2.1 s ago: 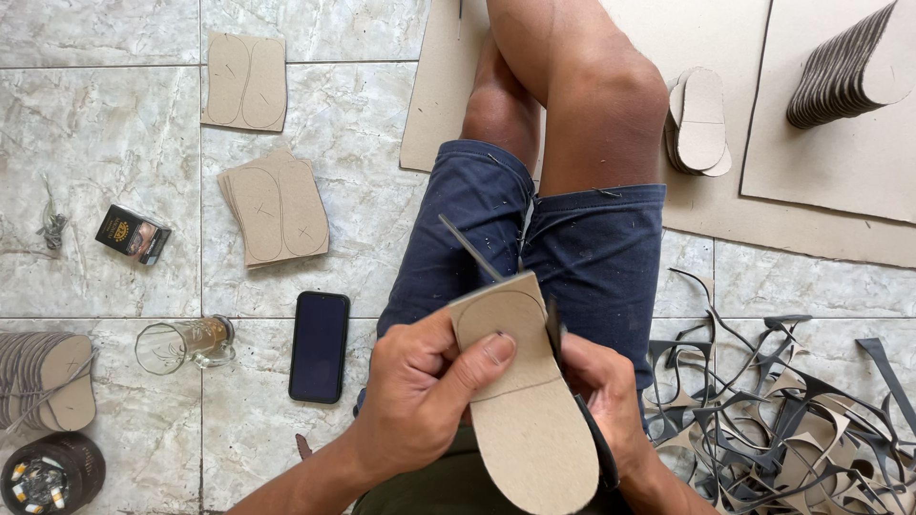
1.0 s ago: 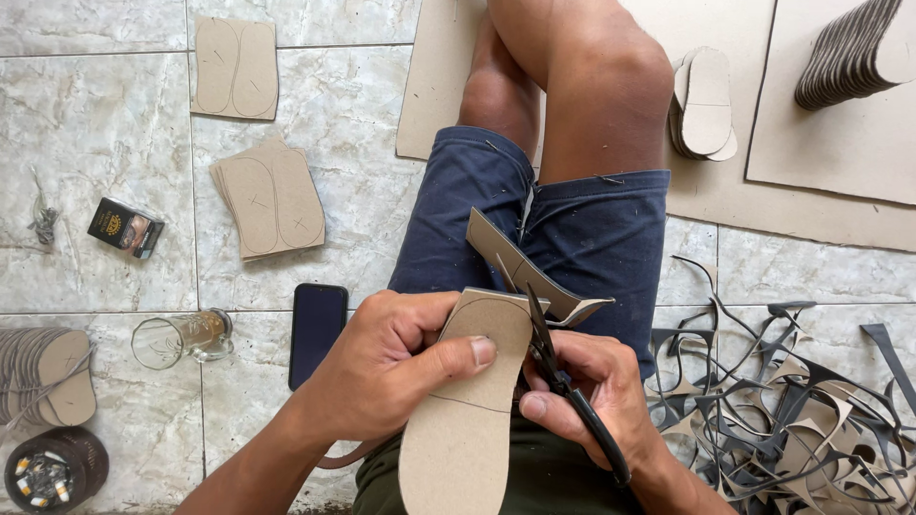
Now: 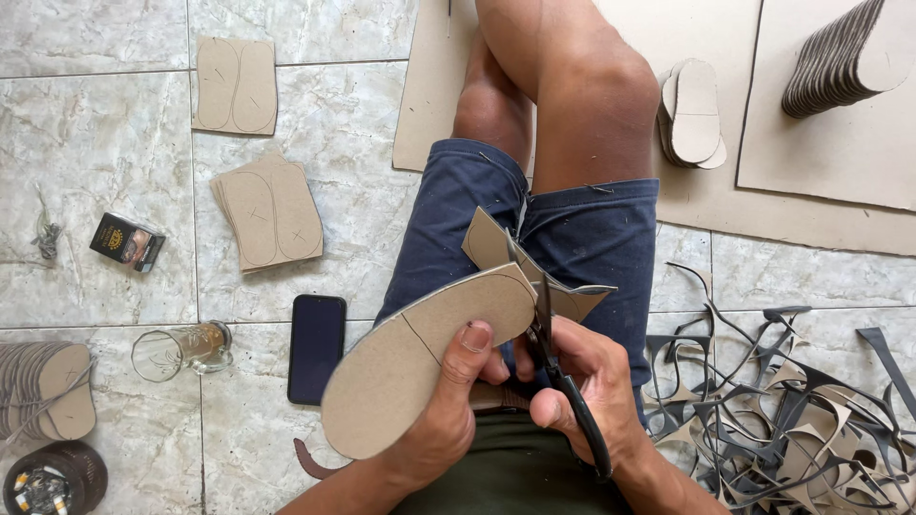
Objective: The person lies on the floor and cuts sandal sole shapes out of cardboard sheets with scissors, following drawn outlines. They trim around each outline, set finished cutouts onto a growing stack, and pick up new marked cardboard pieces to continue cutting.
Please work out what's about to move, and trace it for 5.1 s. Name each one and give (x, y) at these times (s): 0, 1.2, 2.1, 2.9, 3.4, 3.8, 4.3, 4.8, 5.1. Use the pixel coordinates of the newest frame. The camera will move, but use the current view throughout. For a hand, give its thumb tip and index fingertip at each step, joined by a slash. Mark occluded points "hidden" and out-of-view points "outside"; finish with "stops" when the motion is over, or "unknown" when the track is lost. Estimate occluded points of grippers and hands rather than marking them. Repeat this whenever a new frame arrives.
black scissors: (550, 365) (538, 375) (593, 338) (558, 349) (648, 286) (585, 307) (555, 340) (606, 314) (851, 326)
cardboard sole cutout with dark backing: (422, 351) (392, 326) (499, 332) (499, 318) (486, 303) (496, 306) (478, 288) (520, 319) (690, 244)
left hand: (477, 331)/(494, 357) (453, 342)/(449, 352) (473, 306)/(462, 254) (479, 317)/(494, 290) (473, 319)/(483, 292) (488, 321)/(495, 297) (489, 319)/(514, 274) (504, 348)/(541, 314) (498, 324)/(508, 279)
right hand: (548, 412)/(526, 363) (537, 437)/(508, 378) (535, 384)/(532, 351) (525, 356)/(530, 351) (617, 312)/(596, 291) (565, 333)/(549, 331) (543, 389)/(531, 345) (590, 360)/(570, 334) (762, 308)/(736, 312)

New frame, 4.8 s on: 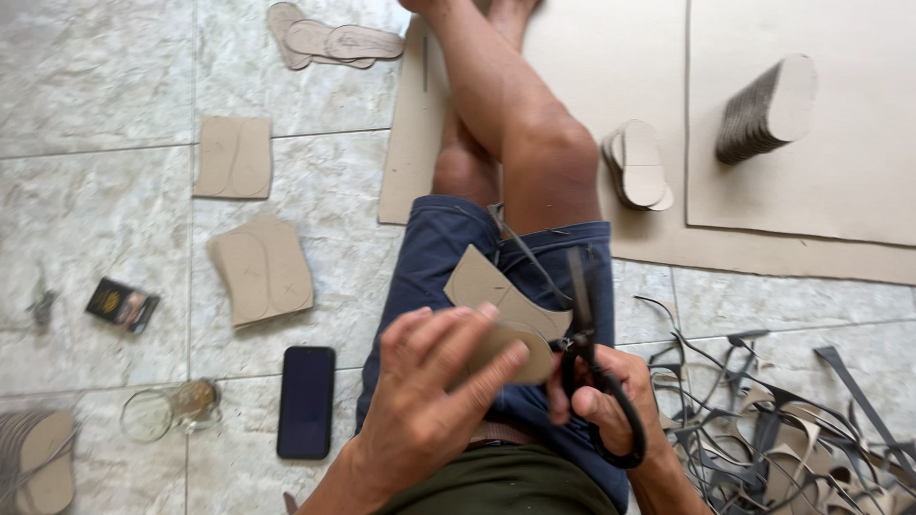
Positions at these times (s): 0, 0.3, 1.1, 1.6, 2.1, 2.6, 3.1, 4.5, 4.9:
black scissors: (582, 346) (796, 341) (602, 308) (544, 363) (556, 393) (545, 404) (541, 404) (535, 374) (531, 385)
cardboard sole cutout with dark backing: (501, 353) (645, 276) (637, 170) stops
cardboard piece with one sole outline: (504, 298) (504, 298) (452, 314) (472, 338) (475, 356) (479, 401) (474, 420) (410, 341) (403, 373)
left hand: (489, 384)/(520, 346) (482, 360)/(487, 316) (432, 302)/(433, 263) (470, 323)/(432, 240) (460, 320)/(470, 310) (473, 350)/(485, 358) (474, 361)/(490, 361) (509, 383)/(496, 341) (466, 357)/(480, 356)
right hand: (571, 390)/(552, 369) (718, 331)/(698, 336) (585, 313)/(575, 320) (524, 381)/(510, 373) (516, 404)/(506, 382) (496, 407)/(490, 363) (513, 415)/(504, 385) (520, 421)/(516, 397) (530, 430)/(495, 367)

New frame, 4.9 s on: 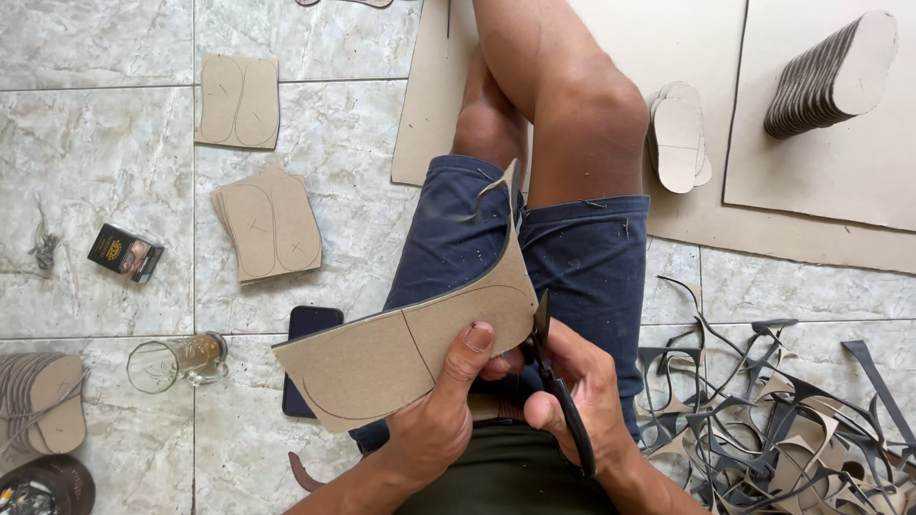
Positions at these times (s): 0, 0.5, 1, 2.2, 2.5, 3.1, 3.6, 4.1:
black scissors: (544, 365) (539, 361) (536, 366) (545, 394) (563, 411) (570, 416) (551, 394) (555, 395)
cardboard piece with one sole outline: (412, 348) (403, 316) (402, 294) (454, 311) (469, 324) (487, 363) (494, 393) (483, 412)
left hand: (478, 332)/(492, 331) (464, 322)/(473, 323) (461, 327)/(462, 328) (466, 335)/(479, 339) (473, 346)/(495, 342) (478, 341)/(500, 354) (485, 364)/(497, 382) (482, 379)/(500, 384)
right hand: (541, 414)/(506, 342) (538, 417)/(512, 371) (542, 424)/(502, 357) (514, 416)/(511, 386) (522, 417)/(519, 389) (508, 409)/(516, 388) (524, 407)/(512, 374) (530, 416)/(520, 377)

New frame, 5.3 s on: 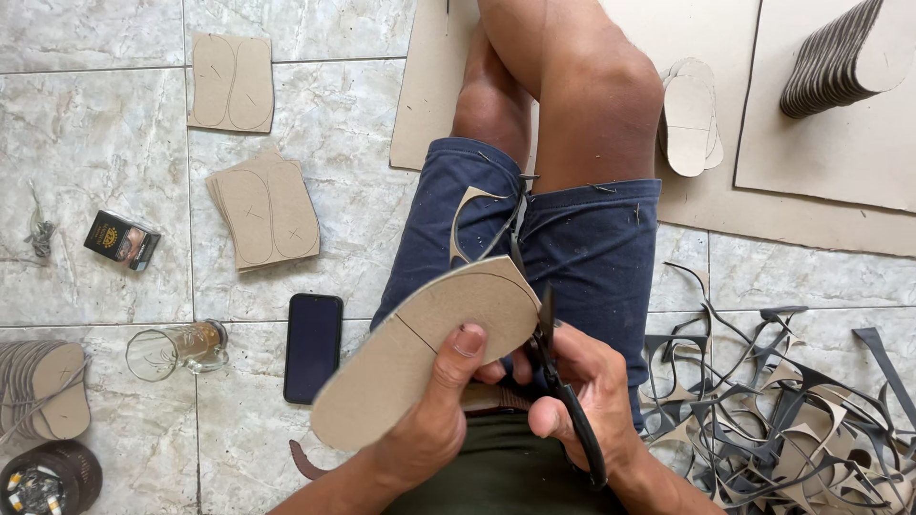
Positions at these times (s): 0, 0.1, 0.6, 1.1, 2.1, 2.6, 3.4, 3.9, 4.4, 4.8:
black scissors: (550, 366) (545, 367) (537, 364) (537, 372) (539, 375) (581, 341) (548, 288) (555, 316) (606, 285) (759, 304)
cardboard piece with one sole outline: (425, 351) (412, 338) (395, 327) (399, 332) (400, 313) (403, 294) (459, 241) (483, 267) (500, 279) (680, 233)
left hand: (474, 331)/(495, 333) (465, 325)/(479, 319) (451, 330)/(461, 327) (449, 339)/(460, 335) (440, 343)/(431, 342) (449, 300)/(447, 287) (434, 255)/(452, 222) (461, 277)/(478, 245) (485, 294)/(496, 270) (504, 291)/(508, 229)
right hand: (541, 421)/(510, 344) (533, 420)/(506, 353) (536, 428)/(512, 379) (543, 430)/(521, 387) (543, 448)/(545, 405) (553, 392)/(557, 372) (520, 320)/(510, 290) (524, 319)/(529, 323) (596, 317)/(556, 314) (691, 306)/(683, 298)

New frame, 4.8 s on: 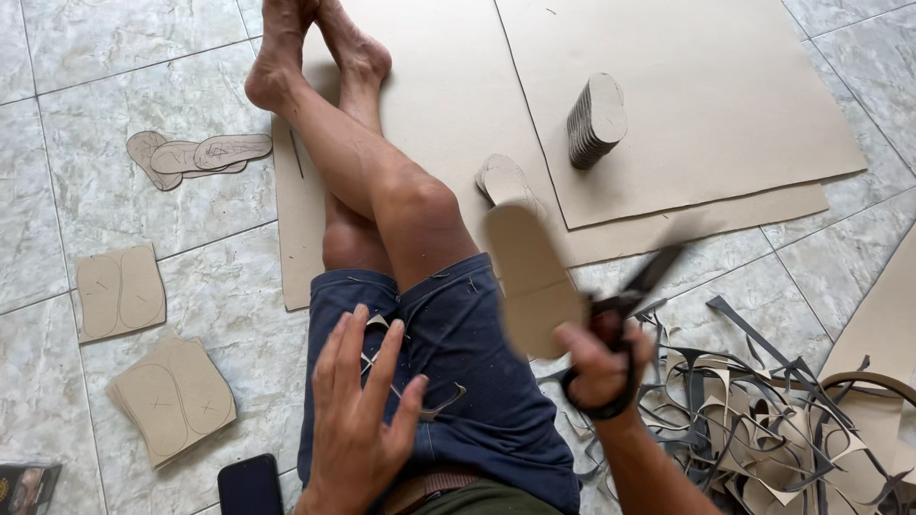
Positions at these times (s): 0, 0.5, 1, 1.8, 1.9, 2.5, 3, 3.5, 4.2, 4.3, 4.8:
black scissors: (615, 312) (547, 290) (517, 278) (438, 355) (436, 358) (424, 375) (430, 378) (442, 368) (443, 363) (442, 365) (438, 373)
cardboard piece with one sole outline: (532, 282) (517, 192) stops
thin cardboard offcut strips: (408, 372) (372, 362) (666, 320) hidden hidden hidden hidden hidden hidden hidden hidden
left hand: (416, 384)/(394, 331) (370, 371)/(354, 350) (627, 483)/(668, 453) (260, 365)/(193, 361) (259, 366)/(176, 363) (266, 368)/(167, 373) (289, 447)/(226, 431) (313, 463)/(247, 437) (263, 354)/(189, 336) (266, 353)/(189, 333) (261, 361)/(186, 339)
right hand: (573, 334)/(563, 330) (522, 285)/(528, 305) (496, 287)/(497, 298) (436, 396)/(429, 359) (432, 394)/(433, 362) (419, 407)/(428, 380) (423, 406)/(431, 379) (435, 395)/(441, 367) (440, 390)/(444, 364) (438, 393)/(443, 367) (428, 393)/(439, 371)

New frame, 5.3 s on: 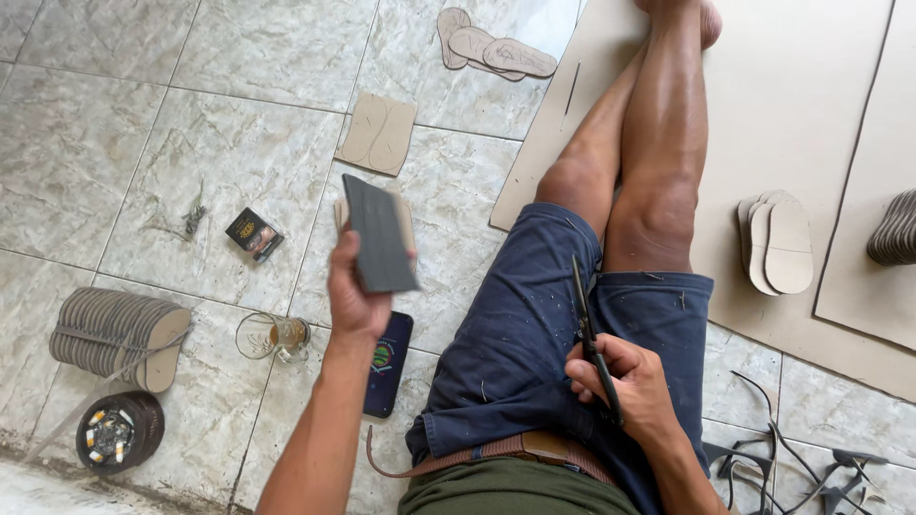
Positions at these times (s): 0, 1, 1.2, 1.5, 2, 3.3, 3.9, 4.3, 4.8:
black scissors: (590, 343) (621, 359) (595, 375) (594, 385) (584, 388) (596, 426) (614, 430) (612, 452) (619, 445)
cardboard sheet with two sole outlines: (379, 233) (520, 235) (515, 212) (564, 246) (559, 257) (568, 309) (598, 326) (598, 342) (595, 357)
left hand: (349, 230)/(375, 198) (502, 278)/(513, 292) (516, 280)/(530, 290) (549, 319)/(558, 342) (541, 330)/(547, 352) (538, 349)/(549, 369) (552, 334)/(557, 351) (545, 328)/(554, 350) (556, 332)/(564, 359)
right hand: (571, 365)/(573, 364) (617, 385)/(585, 387) (598, 410)/(566, 394) (601, 422)/(558, 364) (560, 439)/(567, 400) (560, 430)/(565, 427) (565, 428)/(579, 395) (563, 433)/(579, 423) (570, 439)/(583, 397)

